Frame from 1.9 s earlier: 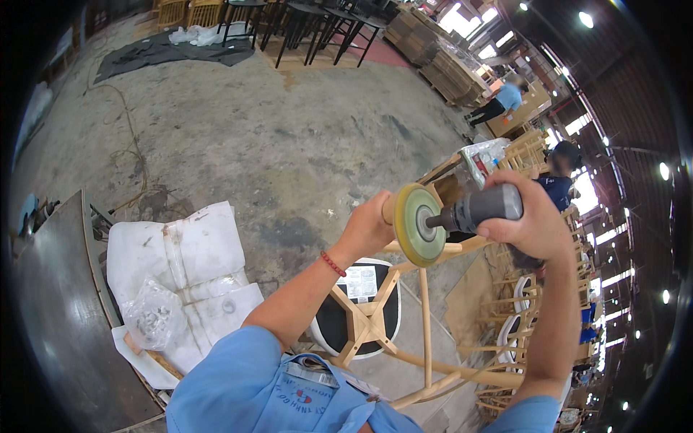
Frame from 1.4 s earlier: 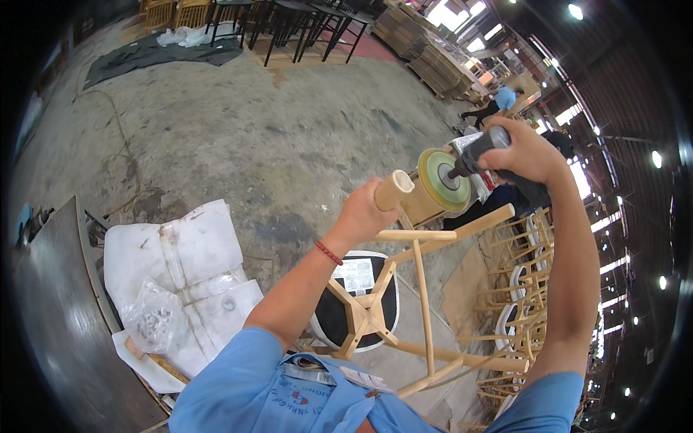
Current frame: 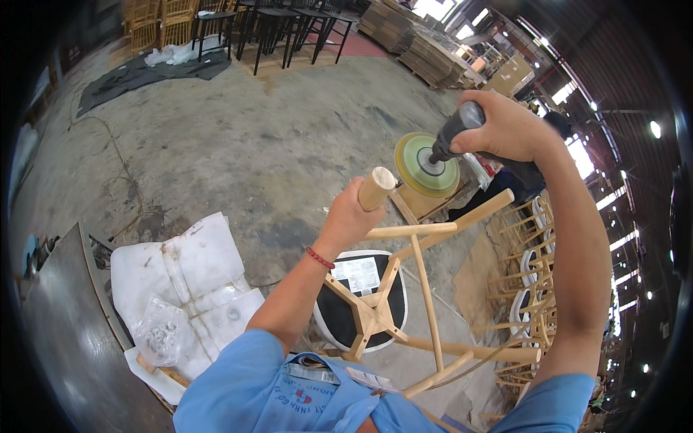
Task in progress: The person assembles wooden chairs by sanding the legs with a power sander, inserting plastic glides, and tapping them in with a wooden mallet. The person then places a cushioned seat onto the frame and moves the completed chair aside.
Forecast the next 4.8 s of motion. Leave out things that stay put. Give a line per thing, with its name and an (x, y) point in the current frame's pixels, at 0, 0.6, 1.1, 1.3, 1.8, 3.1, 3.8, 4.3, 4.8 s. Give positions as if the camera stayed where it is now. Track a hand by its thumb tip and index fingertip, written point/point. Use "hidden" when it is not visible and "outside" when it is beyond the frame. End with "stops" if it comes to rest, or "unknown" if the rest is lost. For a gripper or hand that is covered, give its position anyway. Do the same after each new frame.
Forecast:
power sander with yellow-green disc: (453, 141) (428, 148) (450, 168) (435, 182) (525, 177) (541, 211) (542, 192) (539, 196) (550, 207)
wooden chair with cushioned seat: (396, 286) (392, 282) (392, 282) (394, 284) (403, 301) (431, 247) (430, 248) (428, 248) (429, 257)
left hand: (384, 204)/(372, 186) (385, 203)/(374, 184) (384, 206)/(371, 190) (384, 206)/(376, 183) (384, 191)/(377, 179) (377, 177)/(372, 193) (371, 179)/(374, 195) (369, 178)/(375, 193) (366, 174)/(373, 186)
right hand: (458, 146)/(463, 115) (447, 156)/(442, 115) (462, 162)/(454, 146) (449, 196)/(451, 157) (540, 178)/(539, 154) (542, 195)/(545, 197) (543, 177)/(543, 186) (541, 187)/(542, 193) (552, 197)/(553, 200)

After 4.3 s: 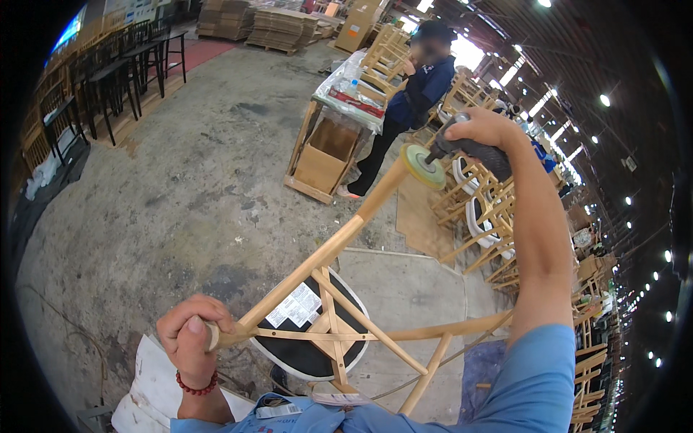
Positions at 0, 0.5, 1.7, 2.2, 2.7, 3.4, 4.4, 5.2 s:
power sander with yellow-green disc: (453, 147) (477, 158) (603, 296) (559, 312) (555, 318) (549, 307) (555, 304) (519, 385)
wooden chair with cushioned seat: (334, 303) (339, 316) (423, 357) (359, 323) (361, 327) (357, 325) (346, 319) (339, 319)
left hand: (196, 320)/(220, 317) (192, 314)/(212, 311) (228, 391)/(250, 358) (490, 325)/(486, 314) (487, 326)/(485, 316) (487, 325)/(485, 315) (487, 328)/(483, 317) (496, 330)/(506, 311)
right hand: (452, 136)/(455, 138) (473, 145)/(475, 142) (610, 284)/(609, 272) (555, 305)/(557, 291) (558, 306)/(551, 306) (546, 302)/(551, 286) (552, 301)/(557, 287) (530, 385)/(530, 372)

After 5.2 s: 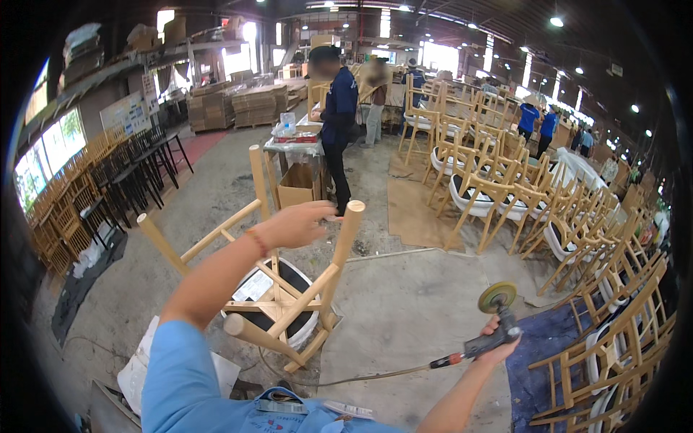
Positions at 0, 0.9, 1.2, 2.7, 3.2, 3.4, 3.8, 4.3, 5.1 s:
power sander with yellow-green disc: (493, 330) (282, 429) (200, 389) (168, 381) stops
wooden chair with cushioned seat: (271, 287) (271, 287) (271, 287) (271, 287) (261, 287) (255, 284) stops
white glue bottle: hidden outside outside outside (221, 299) (227, 274) (243, 273) (372, 181) (376, 185)
left hand: (326, 233)/(338, 214) outside outside outside (262, 351)/(236, 319) (266, 329)/(252, 316) (270, 334)/(252, 320) (265, 336)/(251, 325) (265, 339)/(252, 330)
right hand: (522, 329)/(515, 311) (280, 424)/(272, 419) (184, 383)/(181, 375) outside/(197, 427) (225, 308)/(229, 290) (227, 299)/(224, 276) (242, 303)/(230, 284) (368, 184)/(368, 180) (369, 191)/(372, 191)

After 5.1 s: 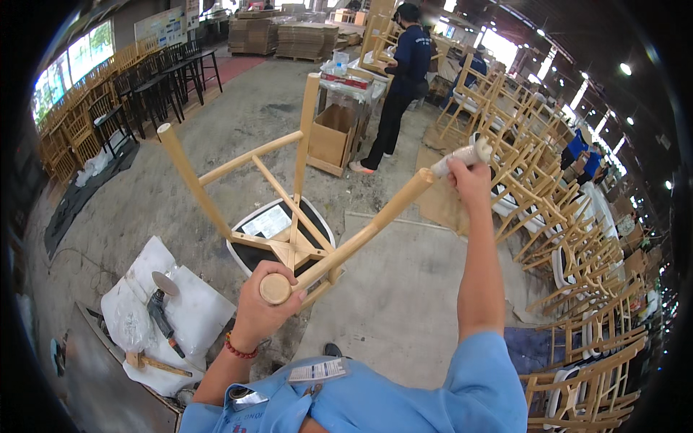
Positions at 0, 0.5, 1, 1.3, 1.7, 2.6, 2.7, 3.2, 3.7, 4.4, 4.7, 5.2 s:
wooden chair with cushioned seat: (288, 216) (280, 213) (279, 216) (281, 216) (282, 214) (269, 225) (270, 223) (273, 227) (285, 223) stops
white glue bottle: (461, 158) (432, 124) (317, 53) (329, 50) (333, 56) (161, 95) (162, 105) (174, 98) (168, 201) (193, 400) (189, 399) (186, 402)
left hand: (302, 292)/(290, 279) (302, 309)/(296, 281) (254, 295)/(299, 308) (258, 290)/(303, 311) (256, 287)/(299, 310) (264, 281)/(307, 299) (264, 279)/(306, 296) (267, 279)/(308, 295) (174, 264)/(202, 249) (206, 402)/(206, 406) (199, 396)/(204, 405) (198, 407)/(203, 414)
right hand: (449, 160)/(449, 160) (419, 126)/(420, 124) (308, 57)/(316, 57) (319, 56)/(325, 56) (325, 60)/(332, 60) (157, 108)/(161, 103) (159, 113)/(162, 108) (169, 109)/(172, 105) (187, 224)/(167, 222) (335, 312)/(330, 307) (220, 350)/(220, 345) (176, 369)/(174, 358)

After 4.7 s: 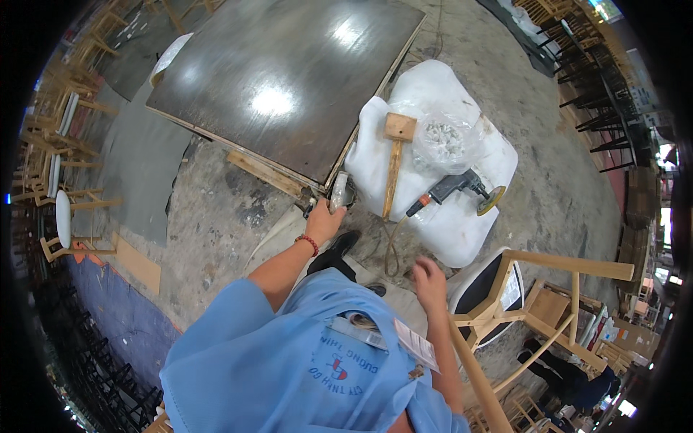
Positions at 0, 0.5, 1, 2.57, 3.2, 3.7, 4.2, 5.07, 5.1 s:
wooden mallet: (396, 152) (399, 148) (462, 270) (377, 385) outside outside outside outside outside
left hand: (345, 208)/(329, 205) (332, 212)/(319, 208) (437, 146)/(443, 133) (450, 135)/(462, 141) (403, 426)/(407, 423) outside outside outside outside
right hand: (417, 268)/(418, 261) (382, 185)/(394, 181) (421, 308)/(427, 300) (351, 373)/(345, 370) (407, 421)/(404, 420) outside outside outside outside

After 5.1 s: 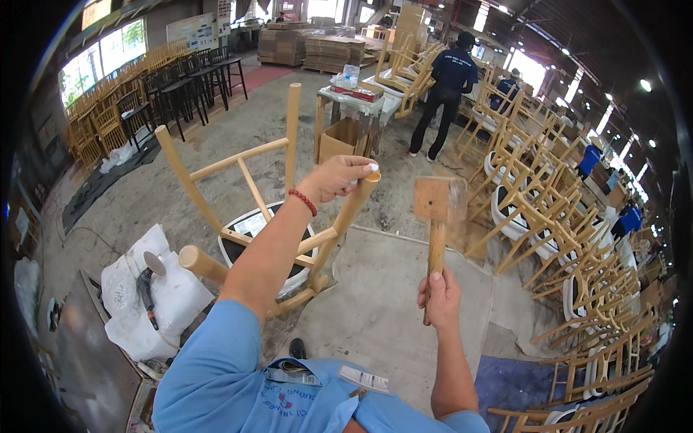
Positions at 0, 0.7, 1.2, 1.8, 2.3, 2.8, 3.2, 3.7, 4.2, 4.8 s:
wooden mallet: (437, 225) (413, 169) (495, 39) (494, 243) (425, 196) (379, 141) (339, 128) (325, 100) (338, 70) (330, 70)
white plastic glide: hidden hidden hidden hidden (318, 175) (365, 184) (353, 163) (337, 137) (287, 78) (297, 81)
left hand: (373, 167)/(377, 168) (376, 166)/(380, 165) (351, 161)/(346, 148) (358, 193)/(349, 193) (323, 163)/(327, 164) (373, 171)/(381, 174) (354, 158)/(355, 165) (336, 130)/(337, 137) (290, 75)/(287, 73) (297, 80)/(300, 82)
right hand: (434, 272)/(426, 269) (447, 205)/(445, 184) (529, 112)/(515, 122) (511, 279)/(504, 268) (419, 226)/(417, 230) (376, 176)/(380, 172) (360, 159)/(362, 152) (340, 129)/(342, 123) (345, 102)/(345, 100) (348, 95)/(346, 90)

